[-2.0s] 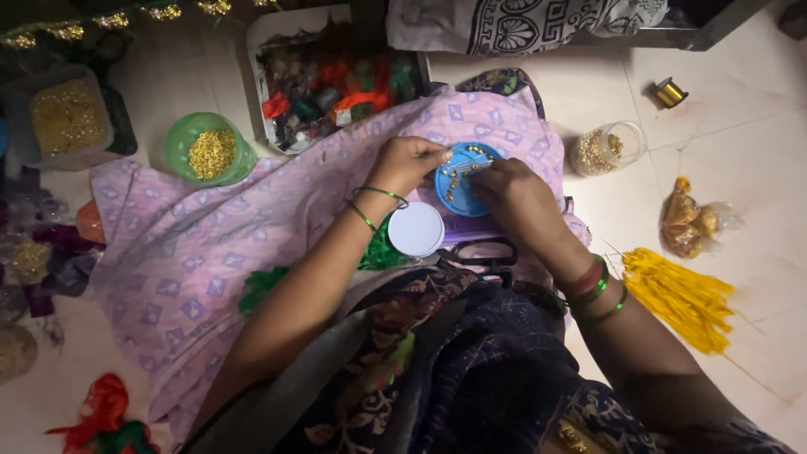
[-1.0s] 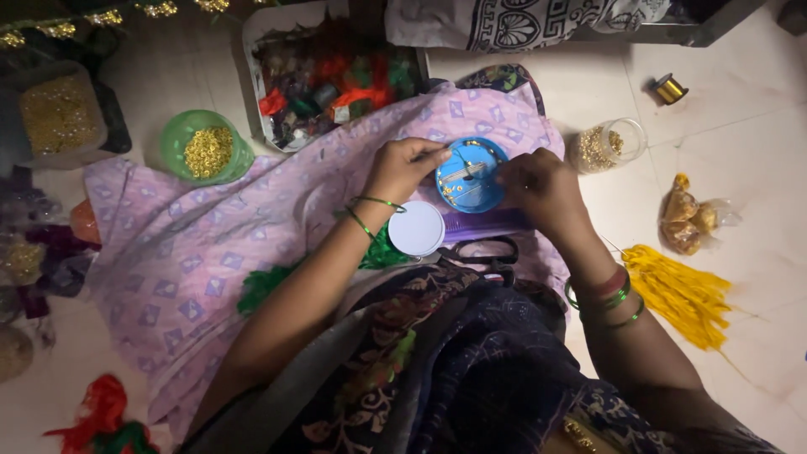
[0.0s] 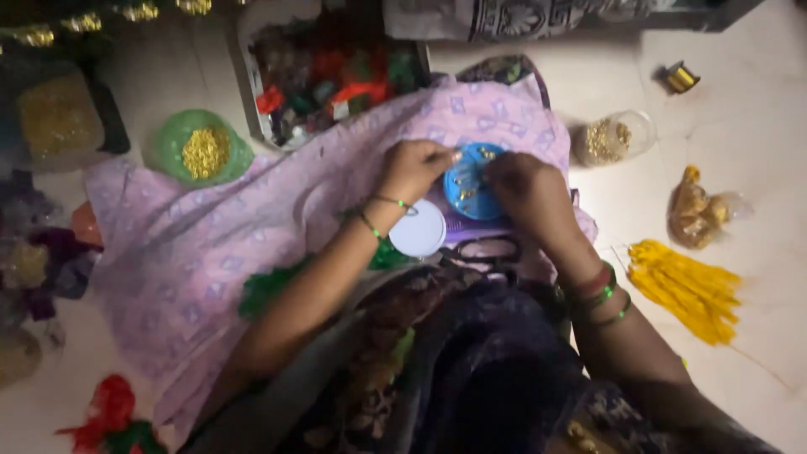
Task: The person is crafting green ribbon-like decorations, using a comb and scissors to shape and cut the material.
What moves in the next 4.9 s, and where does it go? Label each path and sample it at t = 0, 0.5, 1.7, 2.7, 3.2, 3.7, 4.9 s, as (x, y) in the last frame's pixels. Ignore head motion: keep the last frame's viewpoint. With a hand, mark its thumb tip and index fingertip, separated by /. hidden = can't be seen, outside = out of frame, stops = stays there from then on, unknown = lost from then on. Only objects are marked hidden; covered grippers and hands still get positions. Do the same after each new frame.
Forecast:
bunch of silver needles: hidden hidden (463, 168) (465, 163) (479, 158) (488, 155) (466, 146)
left hand: (457, 153)/(451, 154) (455, 151)/(451, 150) (454, 153)/(451, 155) (457, 153)/(453, 151) (456, 151)/(453, 153) (457, 148)/(453, 147) (445, 142)/(448, 136)
right hand: (494, 181)/(491, 176) (467, 192)/(464, 185) (470, 193)/(473, 187) (475, 186)/(479, 180) (552, 142)/(556, 140) (623, 127)/(623, 117) (535, 171)/(536, 166)

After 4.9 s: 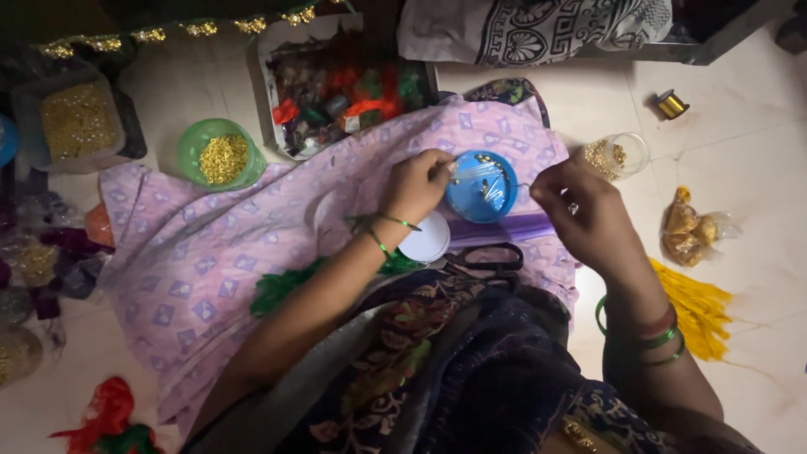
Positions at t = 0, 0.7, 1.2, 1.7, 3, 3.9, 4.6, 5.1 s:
bunch of silver needles: (474, 173) hidden hidden (475, 157) (449, 165) (474, 176) (454, 157) (441, 144)
left hand: (451, 167)/(454, 161) (479, 181)/(473, 186) (476, 187)/(467, 176) (468, 174)/(456, 175) (446, 168)/(449, 174) (457, 161)/(469, 155) (477, 157)/(479, 159) (442, 152)/(443, 158)
right hand: (537, 196)/(538, 192) (553, 209)/(554, 205) (536, 195)/(537, 189) (502, 193)/(494, 183) (495, 200)/(494, 189) (529, 166)/(524, 167) (515, 155)/(515, 151) (480, 180)/(481, 173)

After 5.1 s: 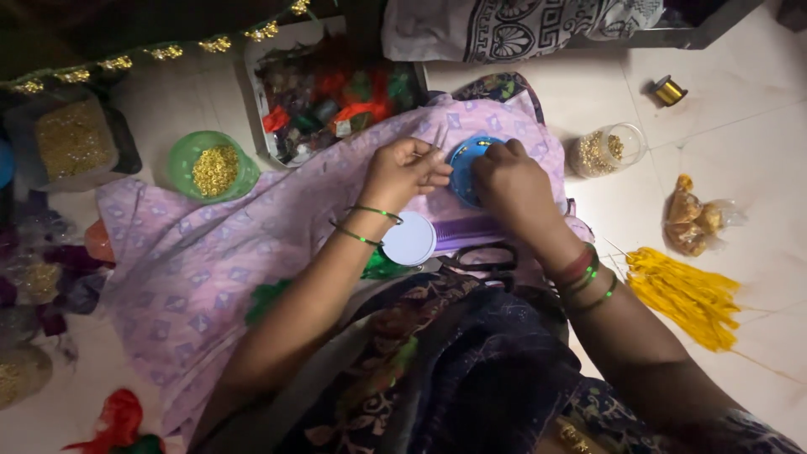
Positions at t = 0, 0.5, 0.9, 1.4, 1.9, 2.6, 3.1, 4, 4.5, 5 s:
small blue round dish: (472, 166) (472, 166) (472, 166) (472, 166) (472, 166) (472, 166) (501, 175) outside (69, 128) (69, 128)
bunch of silver needles: (438, 145) (420, 145) (455, 146) (476, 155) (571, 188) (644, 213) hidden hidden (611, 208) (611, 208)
left hand: (439, 153)/(440, 158) (430, 152)/(430, 158) (462, 161)/(466, 166) (474, 164)/(481, 169) (491, 183)/(493, 182) (420, 152)/(429, 154) (459, 176)/(449, 163) (77, 211)/(70, 210) (47, 177)/(39, 181) (66, 167)/(59, 173)
right hand: (478, 180)/(479, 173) (493, 170)/(503, 165) (507, 151)/(506, 147) (488, 149)/(492, 148) (499, 160)/(494, 167) (635, 204)/(633, 205) (622, 200)/(636, 201) (600, 167)/(599, 176) unknown

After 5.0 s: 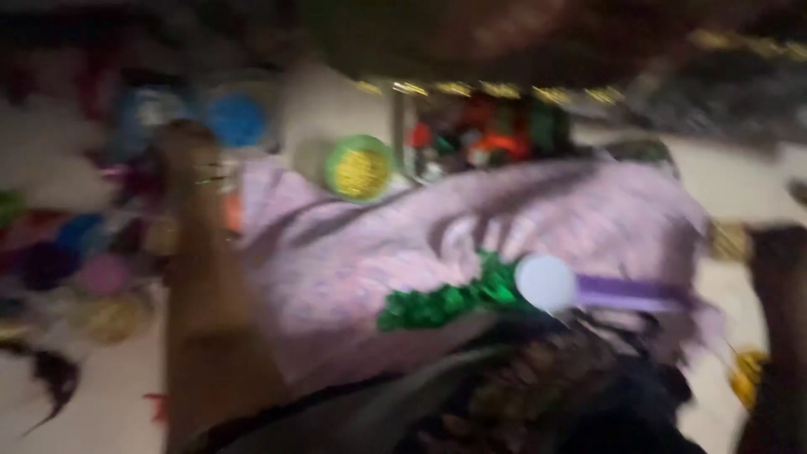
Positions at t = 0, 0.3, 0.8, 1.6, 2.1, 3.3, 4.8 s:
white round jar lid: (546, 284) (546, 284) (525, 252) (676, 218) (786, 229) (656, 318) (543, 245)
clear jar of gold beads: (729, 240) (729, 240) (729, 240) (729, 240) (739, 237) (565, 287) (520, 255)
left hand: (231, 125)/(224, 128) (323, 131)/(319, 128) (504, 274)/(497, 225) (586, 250)/(571, 180) (554, 243)/(558, 227) (562, 213)/(607, 263) (518, 280)/(529, 190)
right hand: (759, 236)/(754, 244) (784, 260)/(785, 257) (770, 258)/(762, 250) (698, 241)/(710, 213) (741, 231)/(800, 220) (617, 351)/(627, 290) (514, 250)/(535, 200)

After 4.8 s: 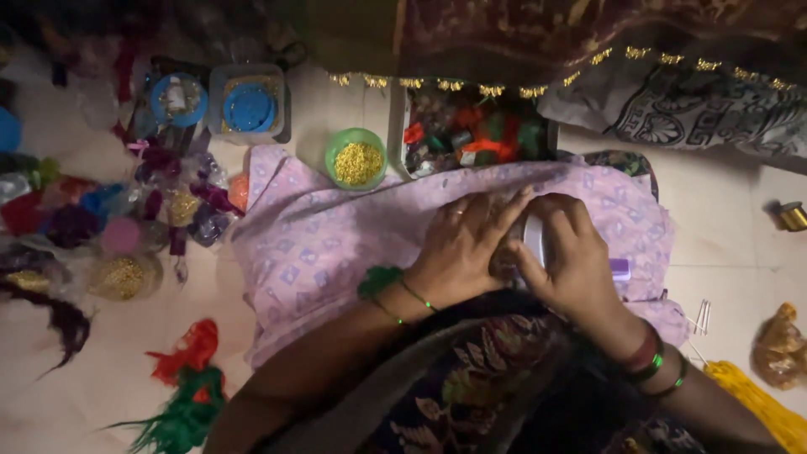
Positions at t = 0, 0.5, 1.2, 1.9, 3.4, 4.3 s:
white round jar lid: (535, 240) (365, 131) hidden hidden hidden hidden
clear jar of gold beads: (512, 250) (359, 150) hidden hidden (352, 61) (352, 61)
green silk thread bundle: (381, 281) (381, 281) (381, 281) (381, 281) (470, 239) (440, 231)
left hand: (508, 276)/(524, 187) (380, 165)/(338, 128) (374, 142)/(368, 139) (361, 120)/(359, 121) (471, 257)/(462, 227) (446, 201)/(457, 188)
right hand: (507, 245)/(529, 197) (579, 220)/(603, 186) (595, 228)/(610, 203) (582, 239)/(592, 213) (505, 245)/(489, 229) (565, 214)/(552, 193)

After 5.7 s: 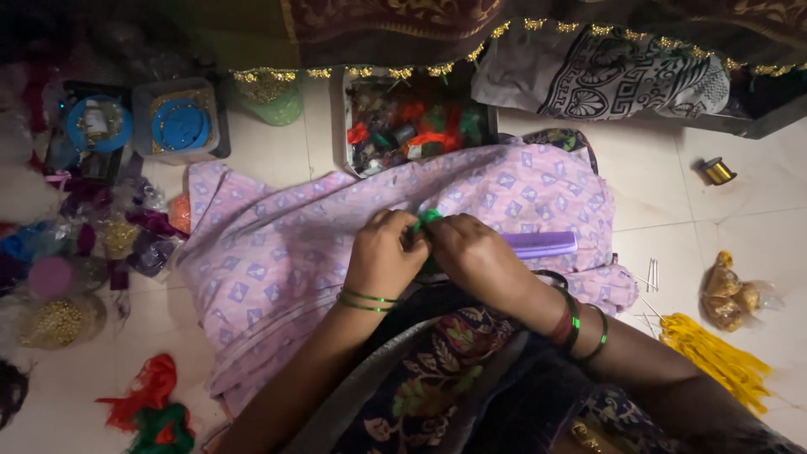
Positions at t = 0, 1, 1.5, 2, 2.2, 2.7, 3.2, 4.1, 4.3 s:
green silk thread bundle: (426, 232) (420, 238) (431, 234) (432, 226) (431, 222) (417, 226) (448, 219) (440, 226) (432, 213)
left hand: (420, 235)/(414, 221) (418, 234)/(409, 207) (425, 225)/(414, 200) (433, 222)/(419, 196) (433, 224)/(419, 196) (417, 213)/(403, 188) (434, 236)/(429, 205) (419, 234)/(434, 213) (353, 222)/(370, 196)
right hand: (439, 252)/(430, 228) (439, 249)/(430, 225) (450, 235)/(451, 219) (451, 230)/(447, 209) (449, 237)/(454, 224) (435, 235)/(427, 201) (471, 207)/(457, 184) (465, 239)/(454, 225) (516, 212)/(510, 203)

